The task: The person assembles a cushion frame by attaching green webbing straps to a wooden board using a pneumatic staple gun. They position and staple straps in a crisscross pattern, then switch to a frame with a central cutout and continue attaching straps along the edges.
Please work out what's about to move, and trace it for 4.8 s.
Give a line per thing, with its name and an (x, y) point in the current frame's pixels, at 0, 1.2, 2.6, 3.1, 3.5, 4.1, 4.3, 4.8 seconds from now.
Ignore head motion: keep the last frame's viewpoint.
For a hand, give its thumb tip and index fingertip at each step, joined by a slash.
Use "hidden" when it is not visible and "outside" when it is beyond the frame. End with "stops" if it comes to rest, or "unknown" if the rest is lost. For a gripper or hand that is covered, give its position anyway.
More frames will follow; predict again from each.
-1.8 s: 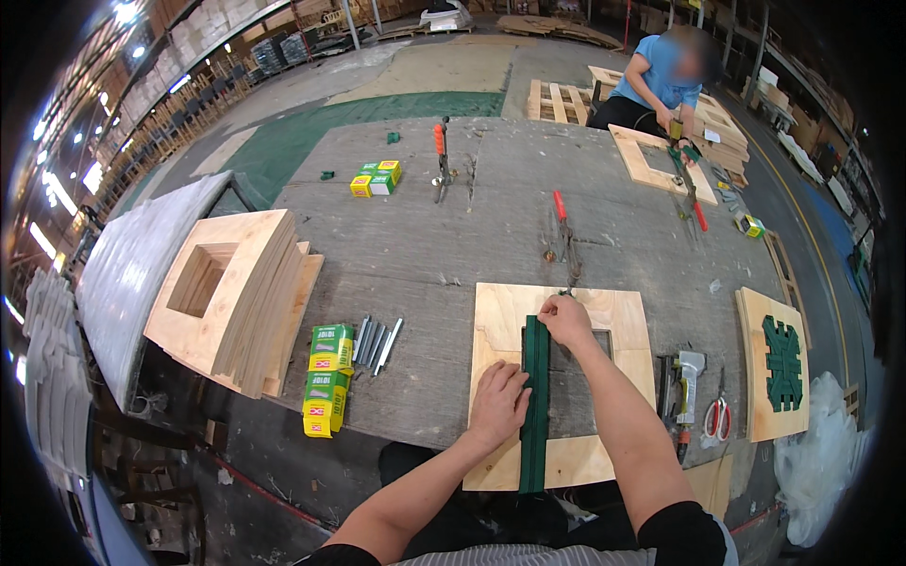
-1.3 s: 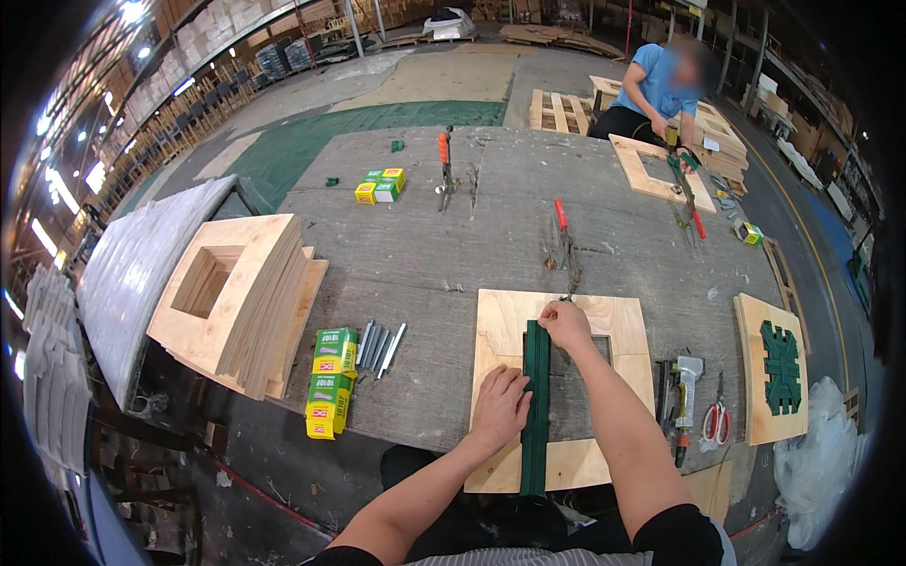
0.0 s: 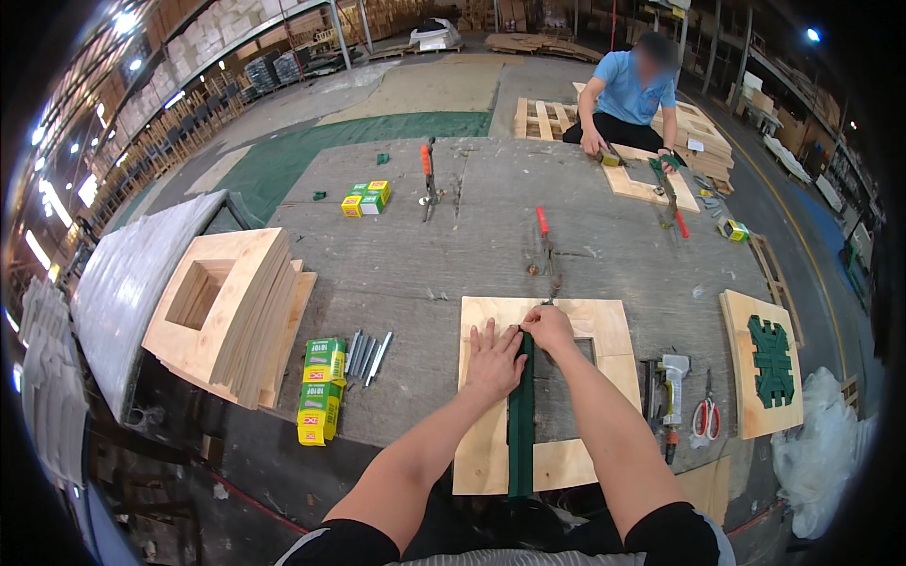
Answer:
pneumatic staple gun: (668, 388) (671, 368) (541, 352) (540, 353) (538, 354) (546, 354) (552, 353) (650, 374)
left hand: (525, 356)/(520, 330) (523, 357)/(517, 332) (526, 356)/(523, 336) (523, 359)/(520, 351) stops
right hand: (524, 323)/(527, 322) (671, 345)/(675, 344) (525, 326)/(532, 327) (524, 327)/(530, 329) (519, 332)/(525, 336) (526, 331)/(535, 333) (532, 329)/(540, 329) (656, 339)/(647, 355)

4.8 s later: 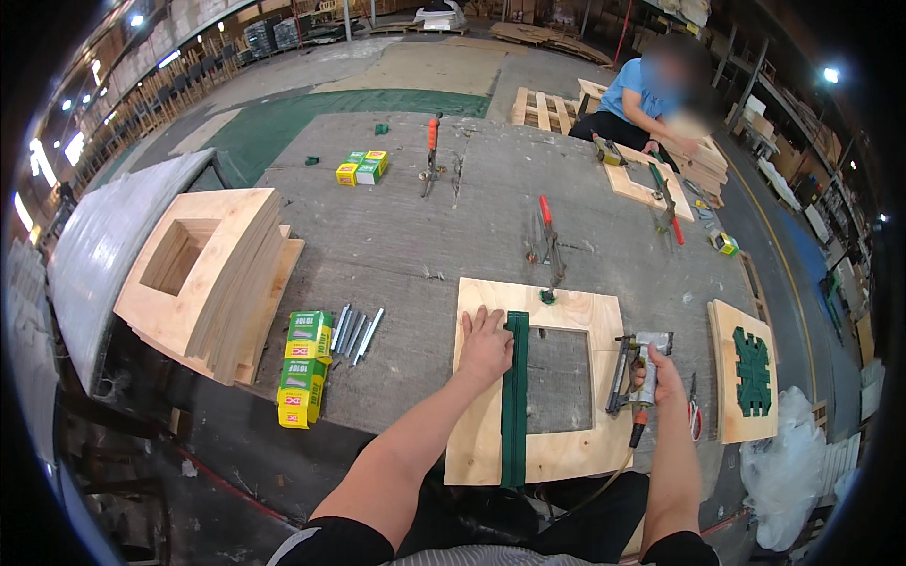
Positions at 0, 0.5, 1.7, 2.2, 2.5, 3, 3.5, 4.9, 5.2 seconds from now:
left hand: (510, 344)/(508, 340) (497, 327)/(497, 318) (515, 517)/(518, 522) (487, 514)/(480, 506) (482, 476)/(510, 447) (491, 474)/(527, 443) (489, 475)/(523, 455) (487, 518)/(492, 498) (506, 486)/(498, 468)
right hand: (648, 339)/(638, 353) (637, 378)/(645, 371) (528, 430)/(498, 437) (507, 431)/(492, 443) (510, 445)/(497, 458) (507, 467)/(494, 481) (504, 482)/(492, 496) (495, 470)/(490, 486) (495, 474)/(490, 474)

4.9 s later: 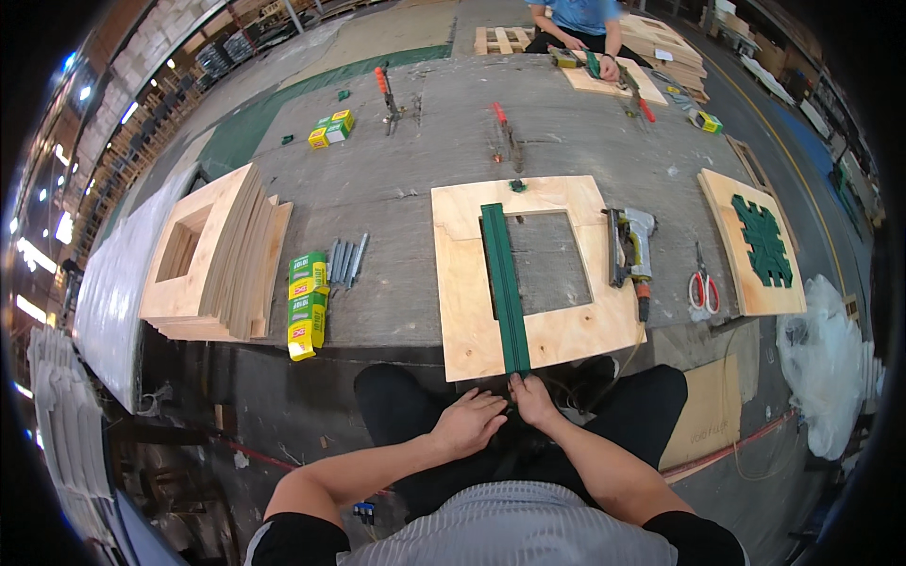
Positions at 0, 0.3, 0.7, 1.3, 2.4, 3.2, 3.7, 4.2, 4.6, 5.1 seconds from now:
pneumatic staple gun: (634, 248) (634, 248) (634, 248) (634, 248) (560, 366) (552, 377) (535, 373) (577, 365) (577, 373) (560, 370)
long green webbing strap: hidden hidden hidden hidden hidden hidden hidden hidden (520, 402) (493, 352)
left hand: (505, 421)/(508, 398) (522, 385)/(514, 371) (524, 376)/(525, 360) (522, 364)/(520, 347) (521, 352)/(532, 332) (526, 358)/(537, 337) (527, 357)/(534, 337) (535, 368)/(530, 362) (523, 368)/(534, 372) (509, 281)/(518, 292)
right hand: (510, 372)/(510, 392) (512, 376)/(509, 380) (514, 378)/(513, 373) (649, 253)/(656, 257) (539, 352)/(543, 348) (529, 360)/(533, 357) (515, 363)/(519, 356) (563, 339)/(569, 337) (563, 346)/(570, 341) (539, 349)/(545, 346)

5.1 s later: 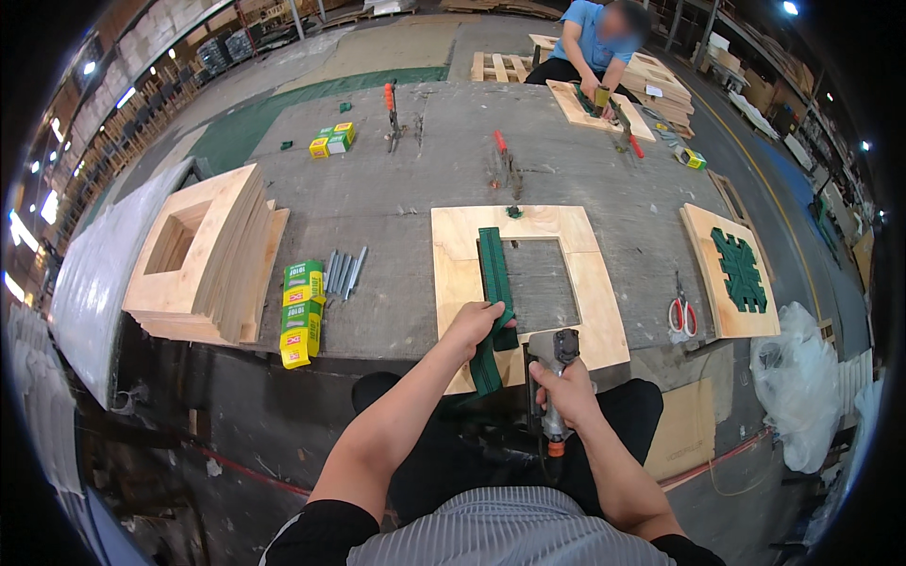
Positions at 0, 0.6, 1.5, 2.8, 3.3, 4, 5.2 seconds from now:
pneumatic staple gun: (551, 385) (539, 383) (574, 370) hidden hidden (650, 277) (650, 277)
red and white scissors: (681, 308) (681, 308) (681, 308) hidden hidden (559, 354) (644, 320)
long green webbing strap: (484, 368) (491, 371) (483, 385) hidden hidden (465, 361) (460, 376)
left hand: (503, 301)/(509, 312) (508, 304)/(515, 313) (514, 324)/(508, 333) (527, 362)/(513, 366) (506, 355)/(497, 350) (483, 299)/(490, 314) (463, 362)/(465, 350)
right hand: (532, 365)/(537, 362) (517, 369)/(525, 368) (571, 341)/(571, 343) (520, 239)/(516, 241) (548, 257)/(545, 247) (562, 371)/(564, 345) (638, 318)/(650, 307)

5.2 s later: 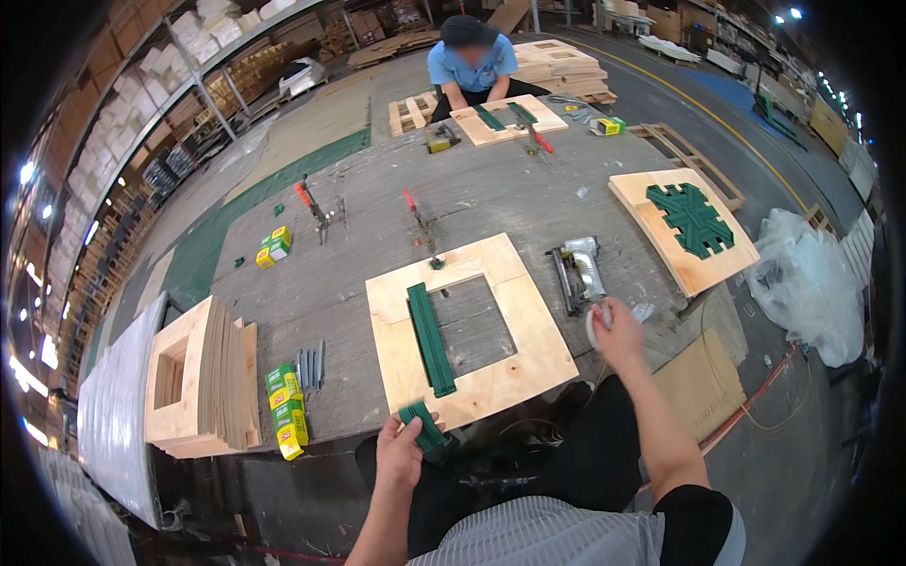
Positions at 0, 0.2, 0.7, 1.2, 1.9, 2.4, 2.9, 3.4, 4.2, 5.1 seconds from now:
red and white scissors: (599, 317) (645, 287) stops
long green webbing strap: (423, 429) (465, 410) (471, 337) (515, 405) (514, 419) (513, 421) (520, 421) (521, 422) (501, 351) (499, 336)
left hand: (421, 416)/(423, 404) (459, 403)/(462, 387) (453, 309)/(458, 286) (513, 409)/(516, 400) (502, 395)/(507, 399) (509, 403)/(511, 404) (512, 408)/(509, 401) (515, 409)/(512, 403) (503, 349)/(486, 322) (488, 293)/(479, 271)
right hand: (593, 317)/(604, 301) (644, 297)/(654, 280) (496, 410)/(489, 402) (525, 395)/(518, 389) (523, 407)/(524, 398) (528, 408)/(527, 399) (531, 403)/(531, 394) (532, 406)/(534, 399) (496, 298)/(498, 295) (482, 268)/(486, 264)

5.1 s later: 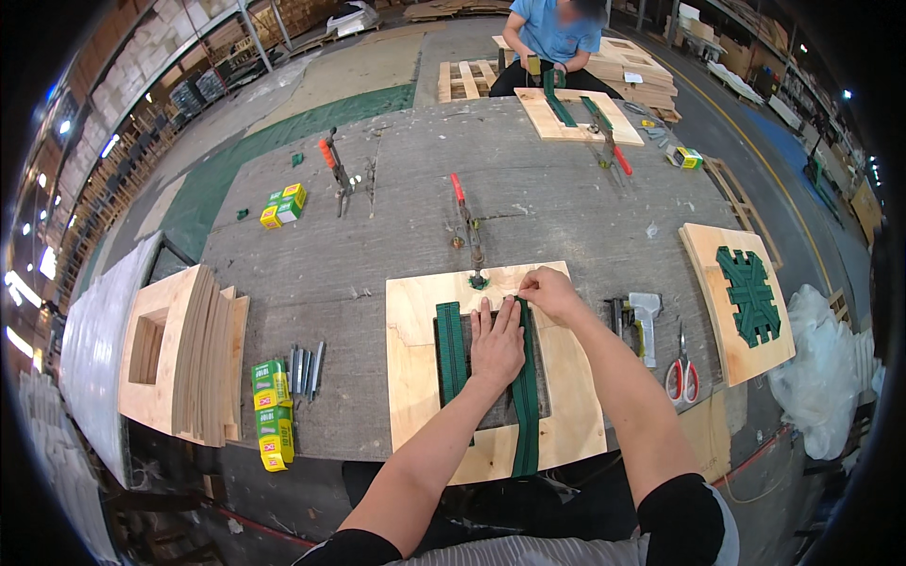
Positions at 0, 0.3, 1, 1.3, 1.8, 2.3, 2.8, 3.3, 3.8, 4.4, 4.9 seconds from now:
pneumatic staple gun: (638, 327) (638, 327) (636, 336) (639, 336) (571, 317) (549, 321) (546, 320) (541, 324) (547, 318) (620, 320) (630, 333)
right hand: (519, 294)/(522, 290) (518, 292)/(522, 289) (632, 330)/(646, 333) (638, 327)/(648, 317) (554, 293)/(560, 294) (526, 298)/(531, 301) (520, 300)/(529, 298) (515, 305)/(524, 304) (522, 304)/(530, 303) (612, 288)/(611, 298) (649, 350)/(653, 338)

